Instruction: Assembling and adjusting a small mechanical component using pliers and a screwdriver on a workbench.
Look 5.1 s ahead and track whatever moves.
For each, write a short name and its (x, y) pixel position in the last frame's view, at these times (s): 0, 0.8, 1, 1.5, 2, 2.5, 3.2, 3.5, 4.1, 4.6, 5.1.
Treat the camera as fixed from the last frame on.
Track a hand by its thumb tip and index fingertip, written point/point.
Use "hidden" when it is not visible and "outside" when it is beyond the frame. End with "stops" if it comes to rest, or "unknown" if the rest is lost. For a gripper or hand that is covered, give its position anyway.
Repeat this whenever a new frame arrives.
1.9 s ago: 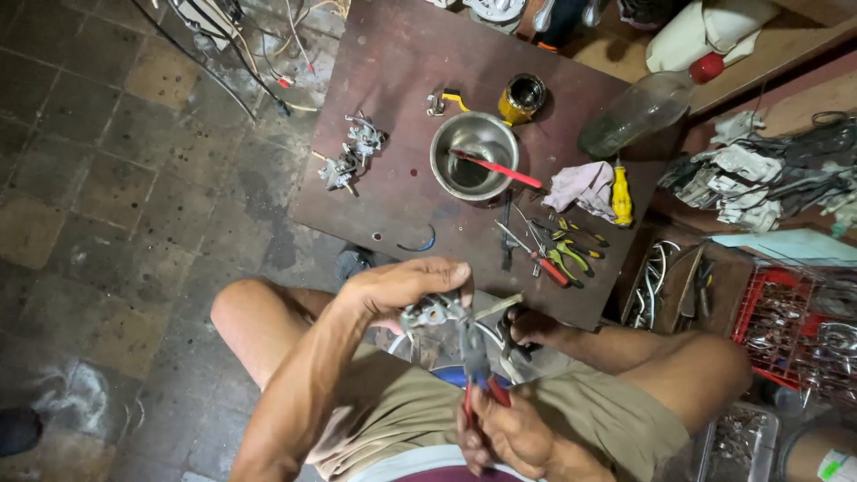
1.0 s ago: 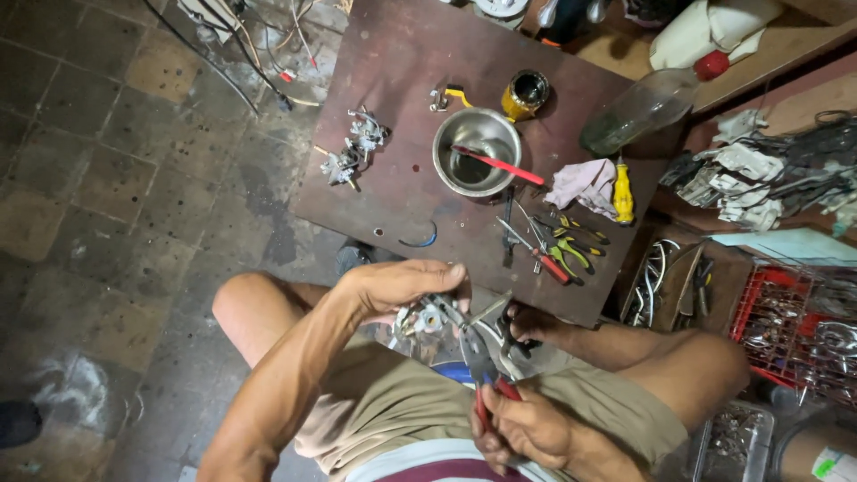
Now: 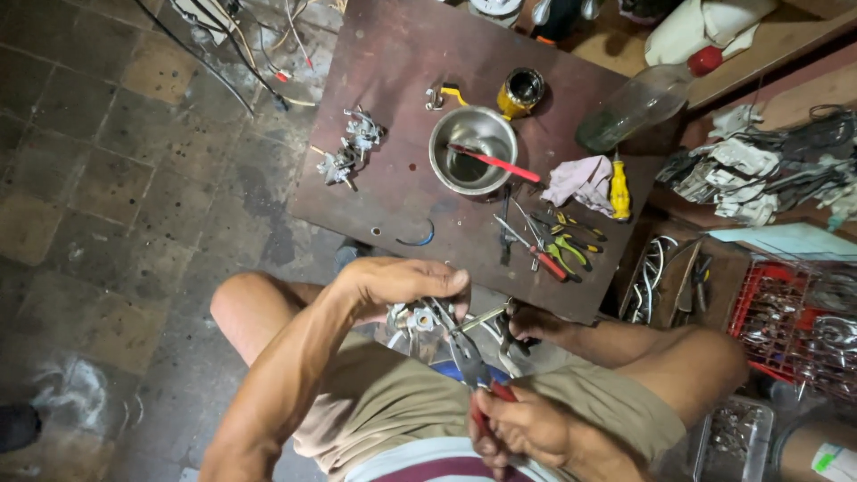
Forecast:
grey metal mechanical assembly: (420, 317) (432, 292) (436, 295) (426, 305) (433, 306) (433, 292) (437, 286) (440, 289) (430, 300) (417, 309) (443, 291)
red-handled pliers: (477, 375) (479, 343) (477, 342) (468, 362) (475, 361) (476, 339) (476, 324) (471, 332) (472, 339) (471, 356) (473, 322)
flat metal link arm: (485, 317) (486, 281) (490, 269) (489, 300) (498, 301) (495, 281) (493, 269) (498, 278) (492, 285) (478, 298) (502, 276)
left hand: (469, 281)/(462, 321) (452, 240)/(459, 281) (440, 251)/(459, 269) (450, 254)/(458, 296) (454, 263)/(463, 285) (451, 253)/(467, 275) (443, 243)/(463, 265) (443, 250)/(465, 266) (443, 259)/(460, 280) (442, 268)/(451, 300) (444, 247)/(464, 263)
right hand: (476, 396)/(476, 434) (482, 367)/(456, 385) (481, 364)/(444, 378) (471, 388)/(434, 403) (472, 376)/(453, 414) (482, 353)/(445, 383) (478, 348)/(441, 364) (468, 350)/(429, 368) (477, 359)/(445, 383) (472, 369)/(466, 406) (469, 334)/(442, 370)

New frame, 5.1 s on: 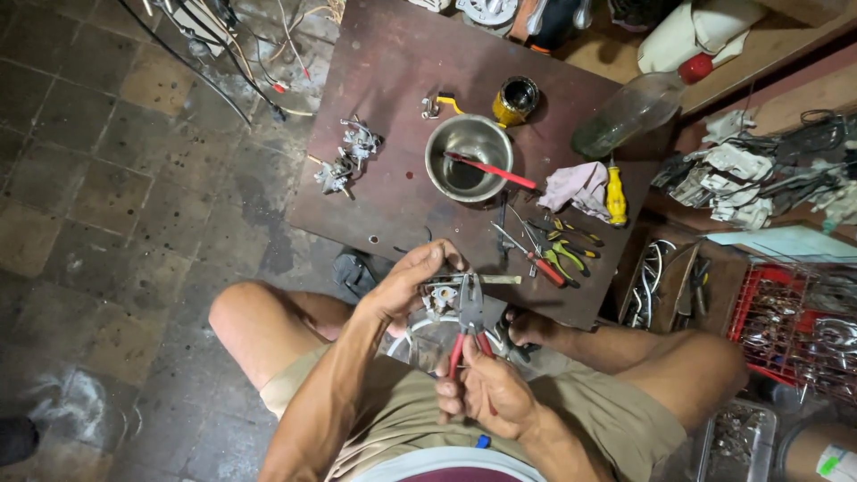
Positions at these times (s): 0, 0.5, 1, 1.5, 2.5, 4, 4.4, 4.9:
grey metal mechanical assembly: (441, 295) (442, 294) (442, 289) (442, 292) (430, 307) (420, 315) (415, 312) (412, 299)
red-handled pliers: (471, 325) (473, 325) (473, 320) (472, 328) (479, 347) (473, 359) (466, 356) (462, 342)
flat metal link arm: (499, 280) (502, 278) (501, 269) (504, 278) (494, 292) (483, 303) (478, 300) (473, 286)
left hand: (441, 251)/(461, 266) (442, 252)/(464, 268) (435, 250)/(461, 264) (433, 263)/(462, 270) (451, 266)/(457, 292) (441, 260)/(459, 305) (430, 264)/(452, 291) (424, 248)/(441, 288)
right hand: (467, 337)/(440, 374) (468, 339)/(434, 369) (472, 340)/(432, 355) (474, 348)/(428, 363) (482, 361)/(477, 402) (476, 374)/(469, 416) (467, 373)/(466, 413) (464, 362)/(461, 395)

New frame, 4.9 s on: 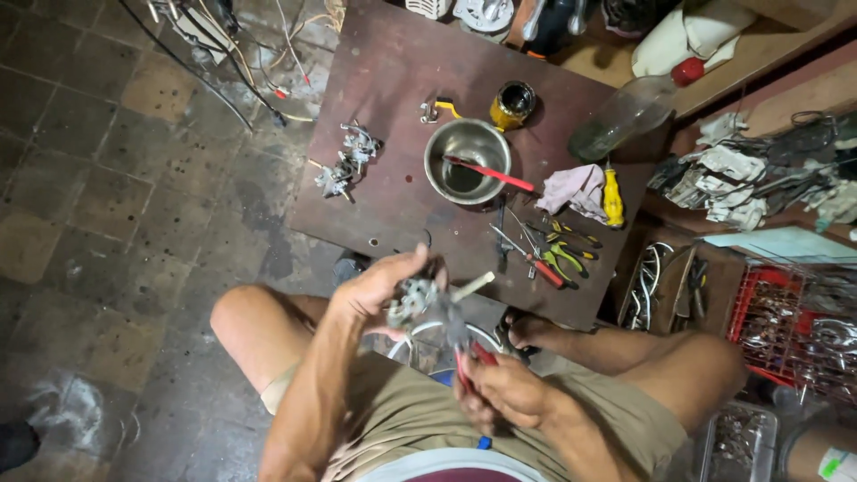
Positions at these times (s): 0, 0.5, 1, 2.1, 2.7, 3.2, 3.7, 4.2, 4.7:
grey metal mechanical assembly: (412, 300) (417, 305) (433, 300) (432, 301) (421, 309) (432, 301) (417, 288) (407, 280) (403, 255)
red-handled pliers: (462, 343) (470, 338) (472, 321) (472, 325) (467, 345) (472, 326) (480, 334) (554, 237) (546, 231)
red-handled screwdriver: (533, 262) (533, 262) (533, 262) (533, 262) (533, 262) (533, 262) (533, 262) (533, 262) (512, 248)
flat metal link arm: (473, 287) (473, 282) (486, 268) (485, 273) (473, 295) (489, 294) (459, 273) (425, 246) (420, 231)
left hand: (424, 249)/(441, 288) (428, 258)/(443, 292) (429, 258)/(452, 274) (435, 256)/(454, 279) (430, 260)/(445, 296) (432, 253)/(452, 274) (412, 246)/(436, 271) (384, 239)/(420, 251) (423, 272)/(414, 234)
right hand: (464, 363)/(461, 396) (474, 357)/(474, 390) (471, 338)/(464, 371) (472, 342)/(465, 373) (468, 364)/(471, 395) (470, 341)/(463, 376) (486, 363)/(463, 356) (547, 247)/(566, 225) (521, 275)/(527, 253)

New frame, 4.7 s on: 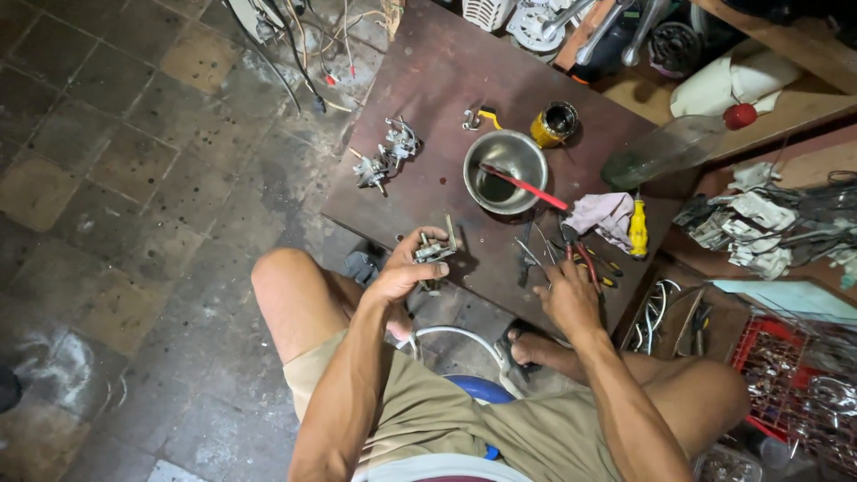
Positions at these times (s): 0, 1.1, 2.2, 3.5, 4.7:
grey metal mechanical assembly: (431, 254) (443, 251) (449, 248) (445, 239) (456, 238)
red-handled screwdriver: (538, 262) (498, 282) (510, 268) (502, 246) (531, 238)
flat metal link arm: (451, 233) (466, 232) (470, 229) (464, 224) (471, 219)
left hand: (450, 273)/(444, 235) (465, 267)/(459, 239) (462, 261)/(462, 238) (464, 254)/(461, 233) (474, 251)/(468, 230)
right hand: (536, 291)/(546, 270) (513, 297)/(503, 284) (508, 258)/(508, 277) (505, 253)/(509, 250) (502, 248)/(511, 249)

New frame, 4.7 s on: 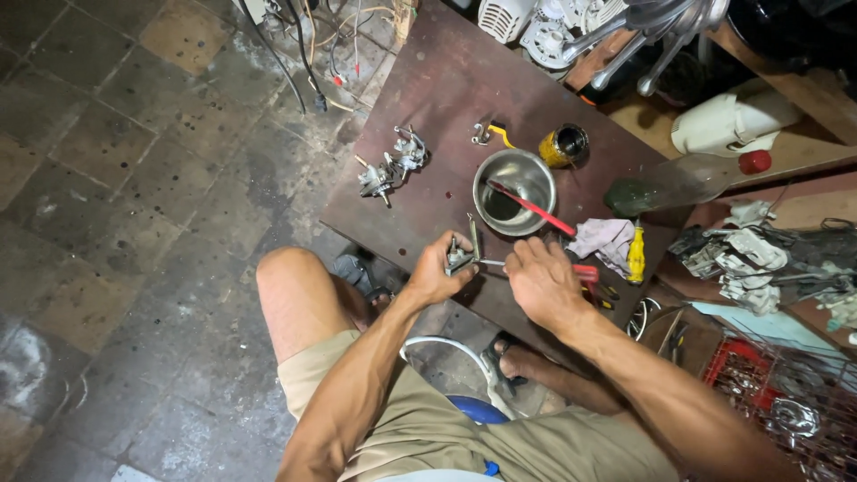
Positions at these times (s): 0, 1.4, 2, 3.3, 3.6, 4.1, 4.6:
grey metal mechanical assembly: (458, 257) (425, 248) (472, 254) (488, 249) (477, 213) (479, 208) (483, 218)
red-handled screwdriver: (542, 269) (498, 275) (515, 286) stops
red toothbrush: (533, 209) (533, 209) (533, 209) (516, 197) (527, 207) (528, 226) (533, 229)
flat metal link arm: (474, 237) (472, 267) stops
left hand: (476, 271)/(471, 249) (440, 258)/(427, 226) (494, 277)/(477, 221) (516, 267)/(494, 234) (499, 228)/(479, 199) (494, 223)/(482, 197) (497, 245)/(490, 200)
right hand: (507, 272)/(516, 273) (489, 281)/(489, 263) (465, 268)/(472, 265) (526, 212)/(521, 208) (535, 215)/(528, 217) (533, 234)/(530, 232) (545, 235)/(543, 233)

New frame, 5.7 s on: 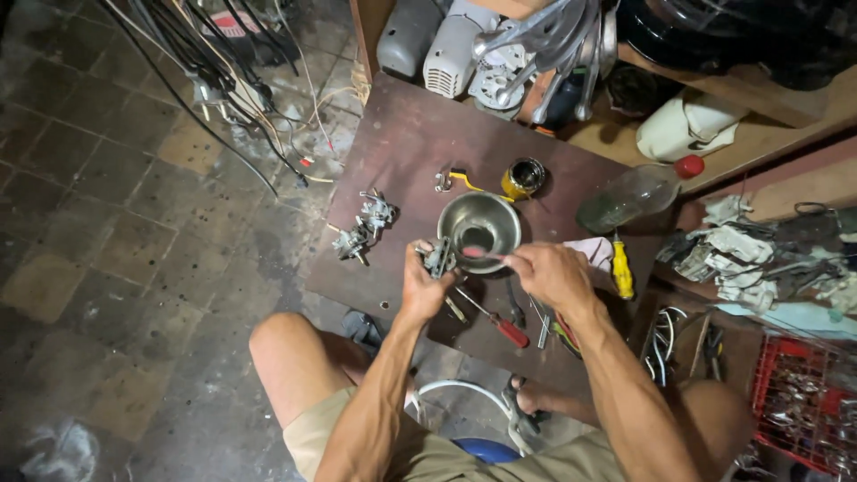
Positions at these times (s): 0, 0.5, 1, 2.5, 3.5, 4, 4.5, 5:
grey metal mechanical assembly: (439, 258) (442, 254) (456, 250) (457, 239) (469, 242) (478, 233) (446, 300) (434, 314)
left hand: (461, 272)/(431, 249) (459, 273)/(424, 247) (481, 271)/(444, 249) (475, 259)/(436, 226) (475, 267)/(482, 230) (481, 255)/(491, 213) (443, 320)/(422, 283) (432, 337)/(413, 293)
right hand: (507, 261)/(513, 265) (509, 256)/(506, 253) (512, 271)/(509, 265) (509, 258)/(510, 241) (489, 332)/(492, 317) (538, 326)/(542, 326) (537, 316)/(540, 310) (539, 323)/(542, 312)

